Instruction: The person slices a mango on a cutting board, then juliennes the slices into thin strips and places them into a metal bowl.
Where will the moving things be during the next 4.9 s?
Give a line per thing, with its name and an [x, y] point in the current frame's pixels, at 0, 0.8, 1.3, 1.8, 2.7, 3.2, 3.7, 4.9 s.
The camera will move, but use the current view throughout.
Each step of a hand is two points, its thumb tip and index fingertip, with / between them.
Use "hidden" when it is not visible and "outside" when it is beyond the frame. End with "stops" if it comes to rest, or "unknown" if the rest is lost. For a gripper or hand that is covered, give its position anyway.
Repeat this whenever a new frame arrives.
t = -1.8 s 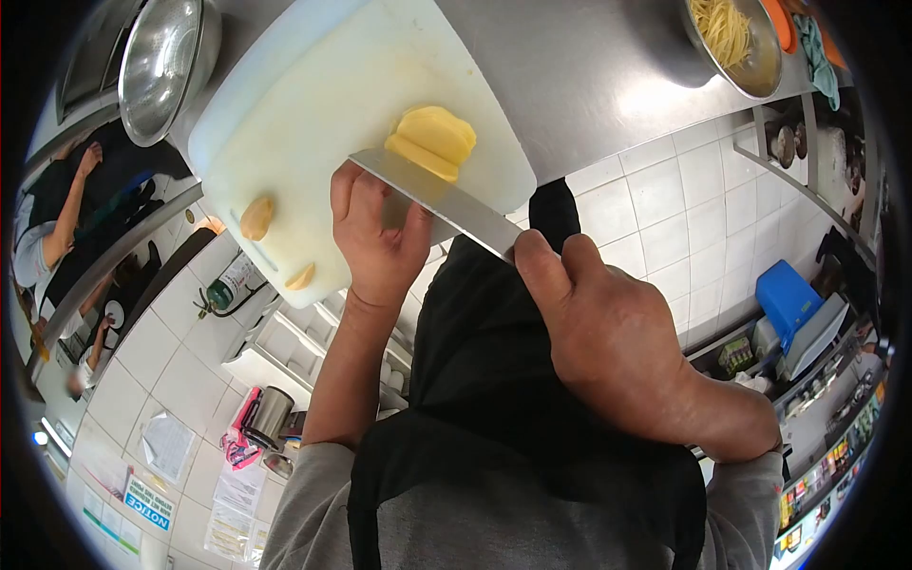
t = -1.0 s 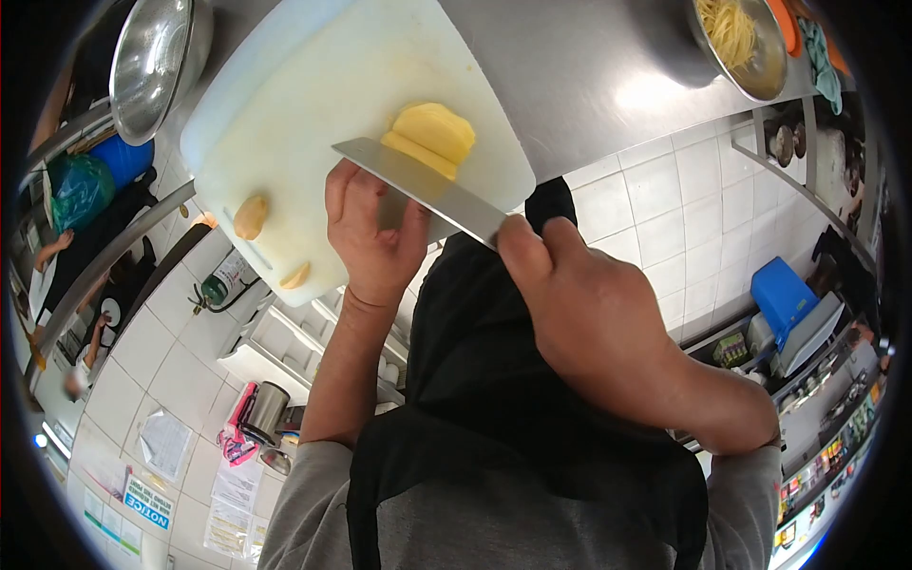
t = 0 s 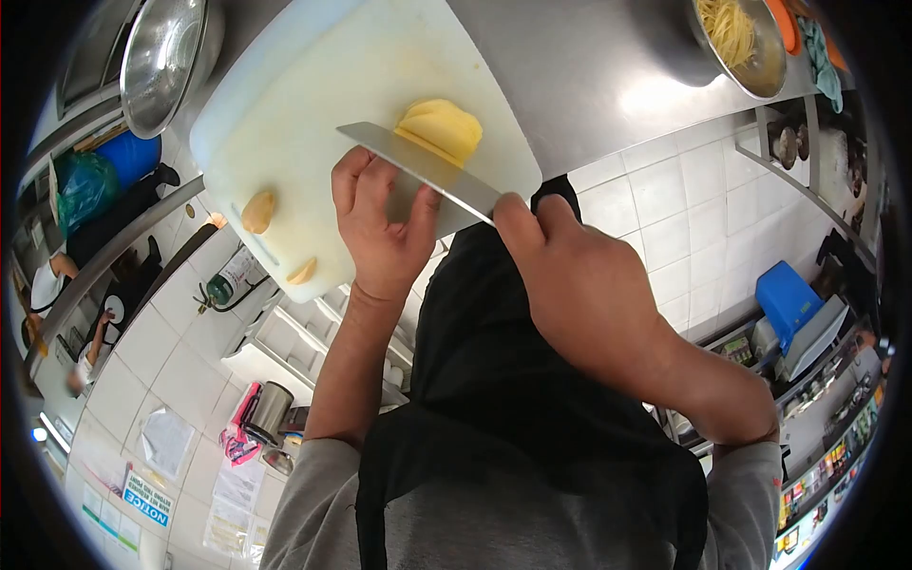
steel cleaver: [440, 175] [442, 187] [446, 181] [444, 199] [437, 177] [437, 192] [430, 180] [451, 204]
right hand: [538, 254]/[525, 217] [534, 261]/[538, 235] [534, 255]/[537, 228] [550, 279]/[532, 244] [534, 250]/[521, 223] [539, 273]/[531, 244] [523, 255]/[525, 232] [552, 280]/[539, 253]

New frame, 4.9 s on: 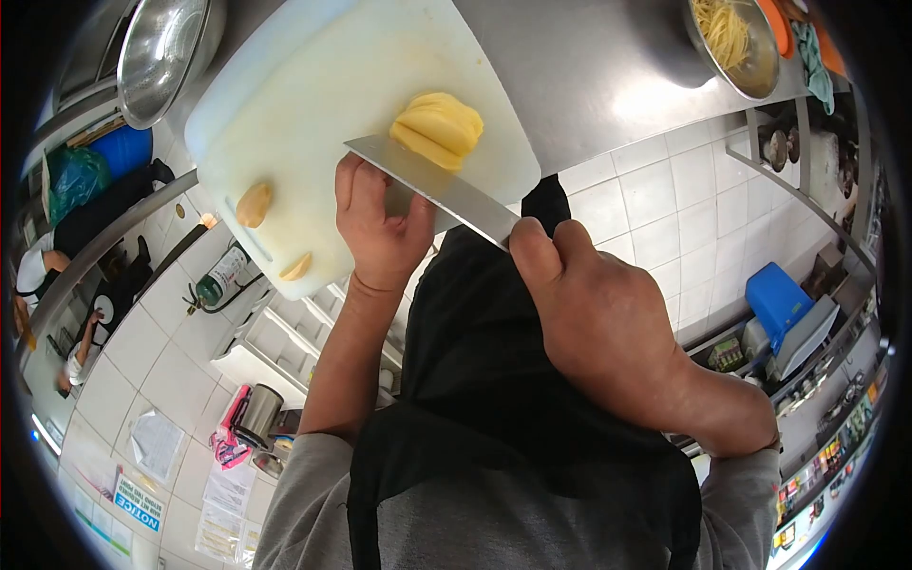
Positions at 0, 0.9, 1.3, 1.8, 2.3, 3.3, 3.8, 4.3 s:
steel cleaver: [453, 195] [427, 166] [425, 151] [449, 193] [424, 167] [444, 192] [426, 169] [433, 163]
yellow mango wedge: [403, 191] [407, 173] [420, 161] [405, 183] [406, 173] [405, 183] [407, 175] [414, 171]
right hand: [554, 272]/[541, 244] [519, 240]/[519, 216] [514, 222]/[512, 201] [544, 275]/[544, 251] [524, 245]/[510, 214] [541, 274]/[538, 248] [522, 250]/[520, 225] [523, 239]/[523, 217]

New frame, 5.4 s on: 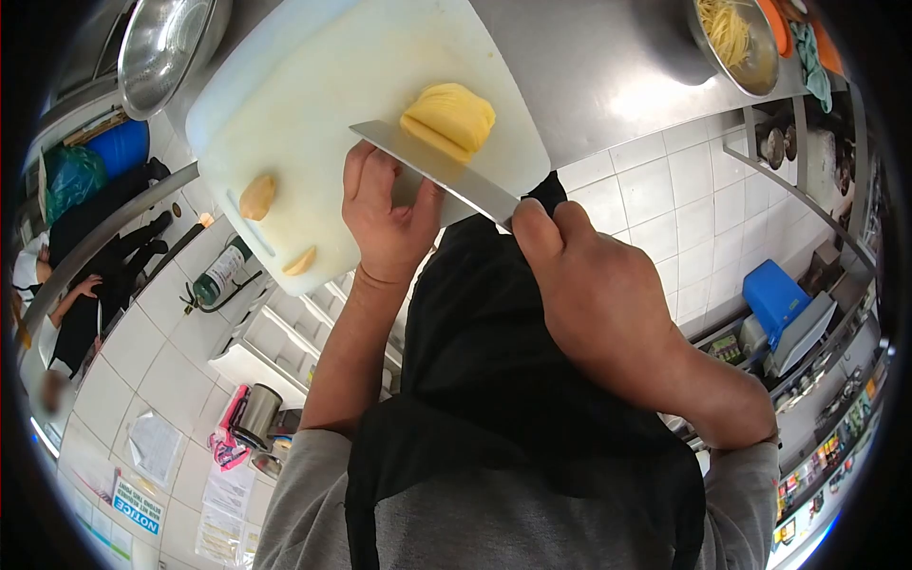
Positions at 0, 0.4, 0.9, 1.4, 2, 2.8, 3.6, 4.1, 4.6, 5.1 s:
steel cleaver: [455, 178] [445, 164] [433, 137] [444, 167] [455, 175] [446, 168] [436, 146] [462, 136] [467, 116] [592, 143]
yellow mango wedge: [413, 174] [417, 167] [430, 152] [413, 167] [416, 172] [415, 168] [422, 158] [426, 131] [257, 228] [261, 246]
left hand: [433, 170]/[410, 144] [437, 171]/[411, 145] [444, 160]/[415, 139] [436, 167]/[410, 141] [435, 167]/[413, 140] [436, 168]/[409, 144] [440, 165]/[415, 137] [425, 148]/[387, 124] [257, 236]/[247, 229] [491, 145]/[414, 94]
right hand: [547, 254]/[549, 229] [534, 238]/[537, 220] [524, 209]/[517, 186] [545, 248]/[542, 220] [562, 257]/[543, 230] [537, 243]/[536, 218] [532, 221]/[520, 194] [519, 181]/[511, 135] [546, 172]/[545, 126] [622, 189]/[625, 151]

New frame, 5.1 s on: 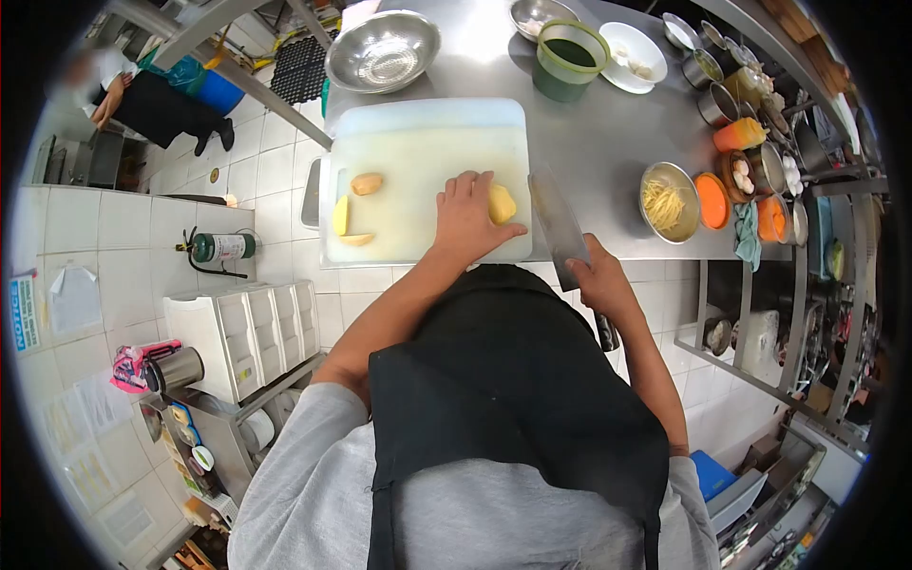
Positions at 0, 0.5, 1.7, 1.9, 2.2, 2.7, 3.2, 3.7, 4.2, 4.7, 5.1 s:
steel cleaver: [561, 238] [566, 261] [570, 278] [579, 278] [582, 281] [551, 253] [517, 250] [532, 251] [520, 261] [529, 260] [532, 264]
left hand: [512, 222]/[491, 181] [504, 219]/[495, 185] [506, 141]/[489, 109] [537, 189]/[533, 150] [510, 144]/[508, 125] [488, 163]/[502, 148] [445, 209]/[458, 205] [465, 199]/[480, 189] [466, 202]/[479, 189] [466, 201]/[476, 189] [465, 201]/[470, 193]
right hand: [571, 263]/[578, 249] [576, 288]/[581, 272] [580, 303]/[577, 297] [586, 306]/[584, 299] [590, 312]/[588, 303] [560, 282]/[562, 275] [533, 283]/[538, 267] [546, 288]/[552, 275] [539, 300]/[545, 286] [544, 301]/[553, 289] [546, 304]/[555, 292]

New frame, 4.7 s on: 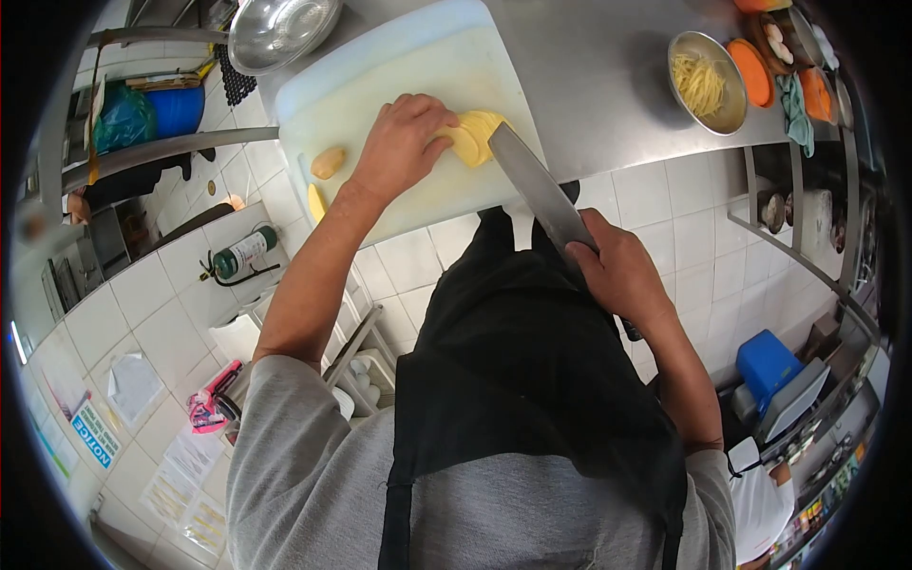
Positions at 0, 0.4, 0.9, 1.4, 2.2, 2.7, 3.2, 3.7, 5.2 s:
steel cleaver: [544, 195] [549, 200] [555, 202] [558, 204] [575, 202] [586, 204] [585, 189] [535, 127] [526, 139]
left hand: [444, 142]/[450, 124] [442, 142]/[443, 132] [438, 142]/[440, 136] [437, 136]/[440, 128] [457, 137]/[459, 109] [516, 138]/[508, 100] [441, 62]/[434, 35] [453, 146]/[453, 129] [458, 146]/[471, 114]
right hand: [574, 246]/[583, 226] [577, 250]/[585, 230] [582, 251]/[588, 226] [585, 253]/[593, 229] [597, 250]/[606, 230] [605, 248]/[611, 229] [603, 238]/[608, 216] [567, 185]/[571, 158] [583, 195]/[577, 173]

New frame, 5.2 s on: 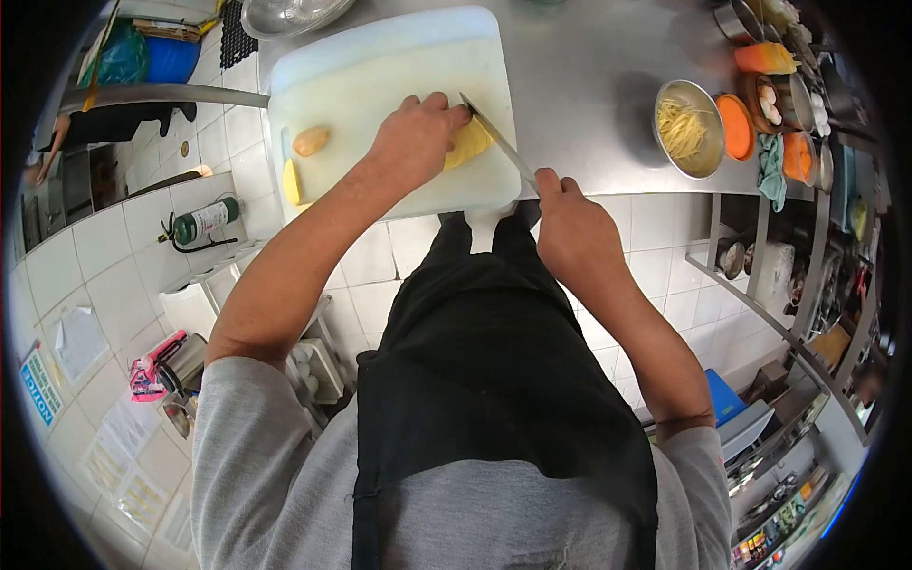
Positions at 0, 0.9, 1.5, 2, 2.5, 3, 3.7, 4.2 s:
steel cleaver: [507, 151] [495, 138] [491, 135] [488, 138] [482, 130] [483, 135] stops
right hand: [551, 212]/[549, 190] [543, 195]/[539, 173] [540, 194]/[536, 173] [536, 200]/[533, 179] [530, 185]/[527, 165] [538, 196]/[530, 169] [531, 194]/[527, 175] [533, 199]/[527, 178]

